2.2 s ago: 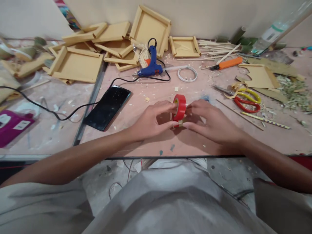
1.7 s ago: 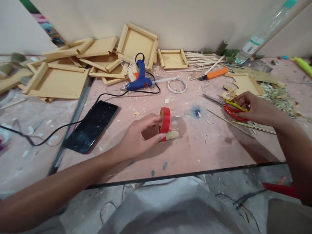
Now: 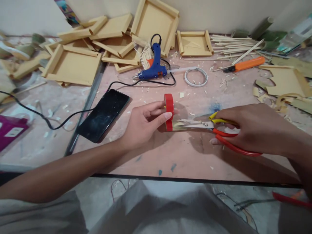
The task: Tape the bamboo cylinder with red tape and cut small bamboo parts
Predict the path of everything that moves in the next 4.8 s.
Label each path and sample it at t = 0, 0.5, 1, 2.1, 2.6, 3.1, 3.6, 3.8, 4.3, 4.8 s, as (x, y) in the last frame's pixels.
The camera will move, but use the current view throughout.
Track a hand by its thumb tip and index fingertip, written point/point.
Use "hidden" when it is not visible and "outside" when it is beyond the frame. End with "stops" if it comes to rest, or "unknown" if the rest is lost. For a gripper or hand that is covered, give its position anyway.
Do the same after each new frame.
red tape roll: (169, 106) (171, 106) (172, 103) (159, 93) (161, 102) stops
short bamboo cylinder with red band: (176, 127) (175, 131) (172, 129) (165, 134) (171, 133) (191, 153) (190, 150) (191, 151) (194, 152) (187, 147)
scissors with red and yellow handles: (213, 125) (204, 125) (195, 125) (223, 100) stops
left hand: (174, 113)/(174, 104) (176, 116)/(176, 103) (174, 119)/(175, 102) (161, 104)/(162, 95) (172, 143)/(167, 130) (197, 170)/(196, 152) (194, 163)/(204, 148) (194, 160)/(201, 151) (200, 176)/(198, 146) (195, 164)/(190, 143)
right hand: (214, 134)/(221, 130) (203, 140)/(216, 131) (193, 138)/(209, 133) (215, 109)/(236, 109) (204, 121)/(203, 116) (191, 149)/(184, 159) (192, 171)/(182, 157) (186, 160)/(189, 156) (197, 186)/(177, 149) (195, 165)/(191, 142)

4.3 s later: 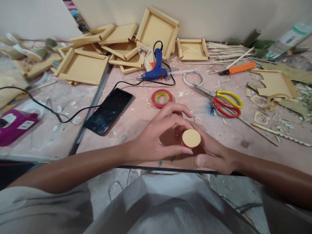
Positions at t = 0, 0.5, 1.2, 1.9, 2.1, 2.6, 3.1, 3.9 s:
short bamboo cylinder with red band: (191, 140) (185, 136) (186, 140) (186, 141) (186, 137) (188, 140) (187, 135) (170, 114)
scissors with red and yellow handles: (216, 99) (216, 99) (216, 99) (216, 99) (216, 99) (216, 99) (216, 99) (222, 91)
left hand: (196, 159)/(194, 133) (192, 150)/(187, 131) (193, 155)/(196, 136) (191, 158)/(198, 139) (189, 152)/(196, 132) (189, 156)/(199, 136) (187, 143)/(192, 130) (171, 110)/(183, 111)
right hand: (193, 166)/(176, 137) (192, 150)/(188, 129) (193, 156)/(190, 132) (191, 150)/(192, 141) (190, 148)/(192, 131) (190, 151)/(195, 141) (185, 149)/(192, 134) (223, 100)/(229, 93)

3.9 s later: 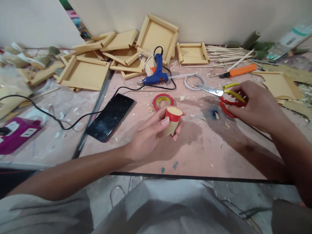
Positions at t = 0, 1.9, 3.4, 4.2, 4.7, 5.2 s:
red tape roll: (163, 103) (163, 103) (163, 103) (163, 103) (178, 108) (183, 122)
short bamboo cylinder with red band: (172, 121) (176, 130) (172, 127) (180, 131) (180, 134) (180, 134)
scissors with red and yellow handles: (223, 94) (211, 129) (218, 101) (238, 108) stops
left hand: (173, 117)/(185, 117) (180, 135)/(182, 141) (191, 137)/(179, 130) (186, 143)/(179, 127) (169, 125)/(173, 114) (205, 149)/(180, 137)
right hand: (225, 104)/(230, 96) (214, 133)/(229, 129) (220, 113)/(223, 103) (180, 109)/(173, 106) (190, 107)/(181, 106) (199, 133)/(195, 123)

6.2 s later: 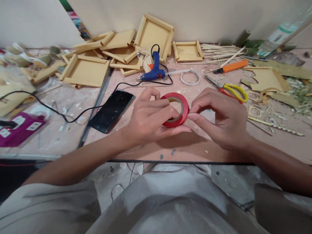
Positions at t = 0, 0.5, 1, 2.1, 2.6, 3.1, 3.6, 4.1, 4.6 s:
red tape roll: (174, 110) (175, 111) (176, 111) (165, 85) (168, 86) (173, 103) (172, 98) (173, 101) (173, 101)
scissors with red and yellow handles: (224, 90) (224, 90) (224, 90) (231, 83) (221, 94) (203, 96) (206, 98) (207, 102) (208, 100)
left hand: (192, 130)/(175, 122) (193, 124)/(175, 121) (180, 126)/(179, 122) (166, 106)/(167, 101) (169, 100)/(169, 96) (176, 112)/(164, 97) (185, 96)/(184, 79) (191, 77)/(184, 81) (177, 91)/(174, 82)
right hand: (186, 116)/(191, 120) (188, 117)/(194, 121) (189, 120)/(190, 125) (230, 93)/(243, 88) (206, 111)/(225, 100) (201, 108)/(201, 109) (207, 114)/(201, 113) (208, 118)/(201, 116) (206, 115)/(201, 114)

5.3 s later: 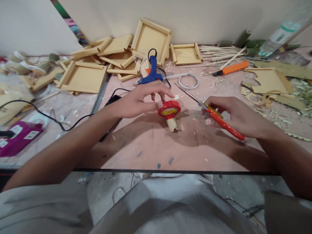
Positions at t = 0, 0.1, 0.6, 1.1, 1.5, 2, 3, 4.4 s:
red tape roll: (169, 109) (169, 109) (168, 109) (166, 109) (164, 110) (167, 120) (166, 123) (151, 115)
short bamboo cylinder with red band: (172, 123) (172, 123) (172, 123) (172, 123) (172, 123) (172, 123) (172, 123) (185, 114)
scissors with red and yellow handles: (206, 108) (205, 107) (203, 107) (200, 110) (199, 108) (198, 114) hidden (213, 98)
small strip of red tape: hidden hidden hidden hidden hidden hidden (168, 109) (211, 103)
left hand: (167, 105)/(172, 98) (166, 107)/(174, 102) (168, 108)/(168, 104) (171, 103)/(167, 104) (167, 102)/(166, 106) (174, 109)/(171, 111) (170, 105)/(164, 107) (194, 123)/(184, 110)
right hand: (200, 122)/(209, 117) (200, 121)/(209, 115) (199, 121)/(204, 113) (197, 121)/(202, 110) (199, 121)/(201, 112) (201, 123)/(202, 115) unknown

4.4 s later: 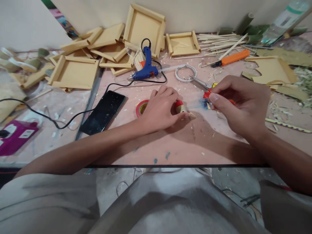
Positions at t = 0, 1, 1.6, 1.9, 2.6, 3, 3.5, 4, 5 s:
short bamboo cylinder with red band: (181, 108) (175, 120) (168, 128) (173, 130) (174, 129) (173, 130) (173, 140) (174, 140) (161, 115)
scissors with red and yellow handles: (214, 91) (214, 91) (214, 91) (214, 91) (214, 91) (214, 91) (214, 91) (214, 91) (219, 83)
small strip of red tape: (207, 95) (180, 125) (177, 131) (180, 130) (175, 130) (173, 134) (171, 147) (168, 134) (163, 114)
left hand: (190, 117)/(181, 105) (180, 130)/(183, 105) (178, 131)/(176, 121) (182, 138)/(181, 124) (183, 137)/(181, 124) (182, 141)/(179, 126) (178, 157)/(178, 138) (182, 156)/(180, 139) (168, 117)/(165, 120)
right hand: (206, 98)/(211, 102) (182, 131)/(183, 133) (180, 135)/(180, 134) (178, 135)/(179, 135) (178, 131)/(180, 134) (176, 133)/(179, 135) (173, 140)/(183, 142) (177, 142)/(185, 138) (218, 94)/(223, 87)

